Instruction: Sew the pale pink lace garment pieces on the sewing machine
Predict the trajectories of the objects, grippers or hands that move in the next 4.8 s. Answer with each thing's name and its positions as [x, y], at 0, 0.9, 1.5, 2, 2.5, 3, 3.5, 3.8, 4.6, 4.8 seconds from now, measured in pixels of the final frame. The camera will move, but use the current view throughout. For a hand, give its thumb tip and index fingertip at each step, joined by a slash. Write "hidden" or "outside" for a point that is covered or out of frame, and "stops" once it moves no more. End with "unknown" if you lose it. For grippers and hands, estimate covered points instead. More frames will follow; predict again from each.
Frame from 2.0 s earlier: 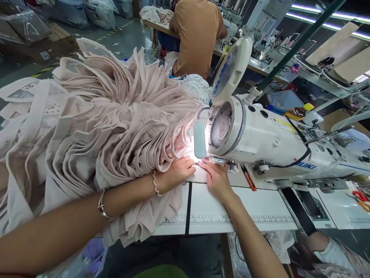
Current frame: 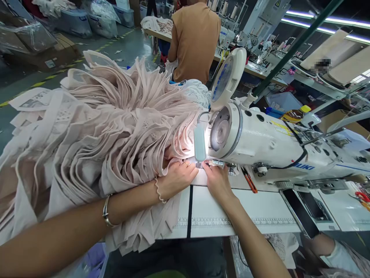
pale pink lace garment piece: hidden hidden hidden [197, 178] [195, 173] [187, 166] [190, 167] [190, 166] stops
right hand: [213, 173]/[201, 162] [213, 173]/[200, 161] [215, 166]/[214, 162] [220, 172]/[217, 173] [208, 176]/[206, 178] [216, 173]/[210, 173] [206, 173]/[204, 173] [204, 174]/[203, 174] [209, 172]/[199, 165] [211, 172]/[200, 163]

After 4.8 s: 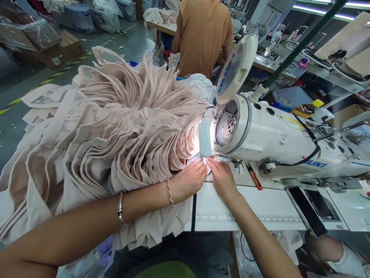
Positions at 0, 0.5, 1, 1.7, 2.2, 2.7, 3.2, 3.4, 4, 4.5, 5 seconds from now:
pale pink lace garment piece: [197, 161] [198, 159] [196, 157] [196, 156] [197, 157] [196, 158] [196, 157] [197, 157] [195, 155] [195, 153] [194, 151]
left hand: [203, 173]/[207, 169] [202, 171]/[206, 168] [201, 169]/[205, 165] [193, 161]/[196, 165] [202, 162]/[194, 168] [198, 165]/[198, 170] [197, 164]/[194, 170] [197, 164]/[194, 171] [196, 165]/[203, 167] [200, 159]/[206, 157] [197, 163]/[197, 163]
right hand: [215, 168]/[204, 159] [216, 169]/[204, 159] [216, 167]/[204, 159] [217, 169]/[204, 162] [214, 168]/[205, 163] [207, 167]/[205, 175] [212, 172]/[204, 170] [212, 174]/[201, 171] [213, 172]/[202, 171] [215, 171]/[203, 165] [215, 170]/[202, 160]

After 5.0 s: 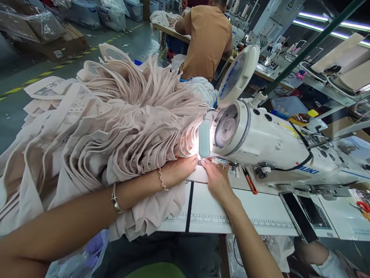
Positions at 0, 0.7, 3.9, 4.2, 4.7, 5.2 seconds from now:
pale pink lace garment piece: hidden hidden [177, 163] [181, 163] [185, 157] [185, 157]
right hand: [212, 172]/[200, 161] [214, 169]/[204, 165] [188, 186]/[189, 180] [194, 182]/[191, 175] [203, 180]/[200, 179] [203, 181]/[201, 183]

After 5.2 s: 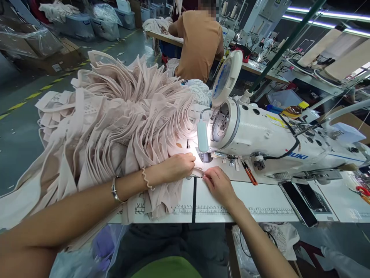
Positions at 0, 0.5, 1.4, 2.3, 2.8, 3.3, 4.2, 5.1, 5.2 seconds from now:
pale pink lace garment piece: [187, 154] [188, 154] [192, 158] [192, 162] [190, 161] [191, 161] [194, 158] stops
left hand: [191, 165]/[187, 171] [187, 163]/[183, 168] [192, 169]/[199, 167] [195, 177]/[203, 170] [194, 171]/[202, 167] [195, 176]/[205, 171] [194, 167]/[196, 172] [200, 169]/[205, 166] [200, 169]/[205, 166]
right hand: [205, 176]/[203, 177] [202, 175]/[195, 174] [228, 166]/[223, 164] [212, 168]/[210, 170] [212, 165]/[210, 165] [210, 167]/[208, 167] [207, 168]/[203, 163] [213, 166]/[203, 157] [213, 166]/[202, 157]

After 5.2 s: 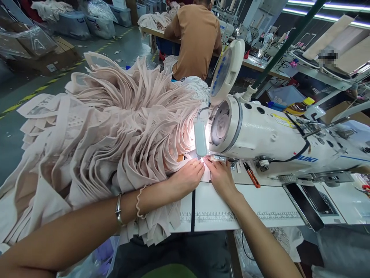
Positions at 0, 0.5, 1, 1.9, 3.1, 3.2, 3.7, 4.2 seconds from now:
left hand: [199, 172]/[204, 169] [198, 168]/[203, 168] [193, 165]/[194, 169] [194, 165]/[196, 167] [195, 167]/[197, 169] [196, 168]/[196, 171] stops
right hand: [213, 168]/[202, 159] [213, 169]/[202, 159] [216, 169]/[202, 161] [211, 168]/[205, 165] [204, 169]/[204, 172] [205, 168]/[203, 172] [210, 170]/[204, 169] [213, 172]/[201, 172]

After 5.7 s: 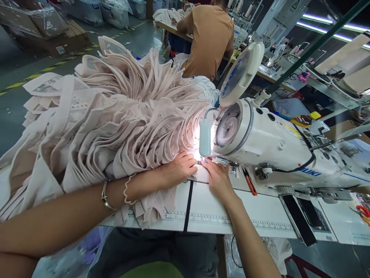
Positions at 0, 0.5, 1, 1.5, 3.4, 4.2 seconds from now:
pale pink lace garment piece: [193, 151] [192, 149] [193, 142] [192, 145] [189, 148] hidden
left hand: [193, 165]/[189, 172] [183, 161]/[185, 167] [187, 150]/[193, 152] [188, 156]/[189, 162] [185, 163]/[195, 163] [191, 176]/[196, 173]
right hand: [213, 172]/[200, 161] [214, 172]/[203, 159] [215, 170]/[204, 165] [215, 170]/[203, 159] [230, 169]/[226, 166] [209, 174]/[207, 178]

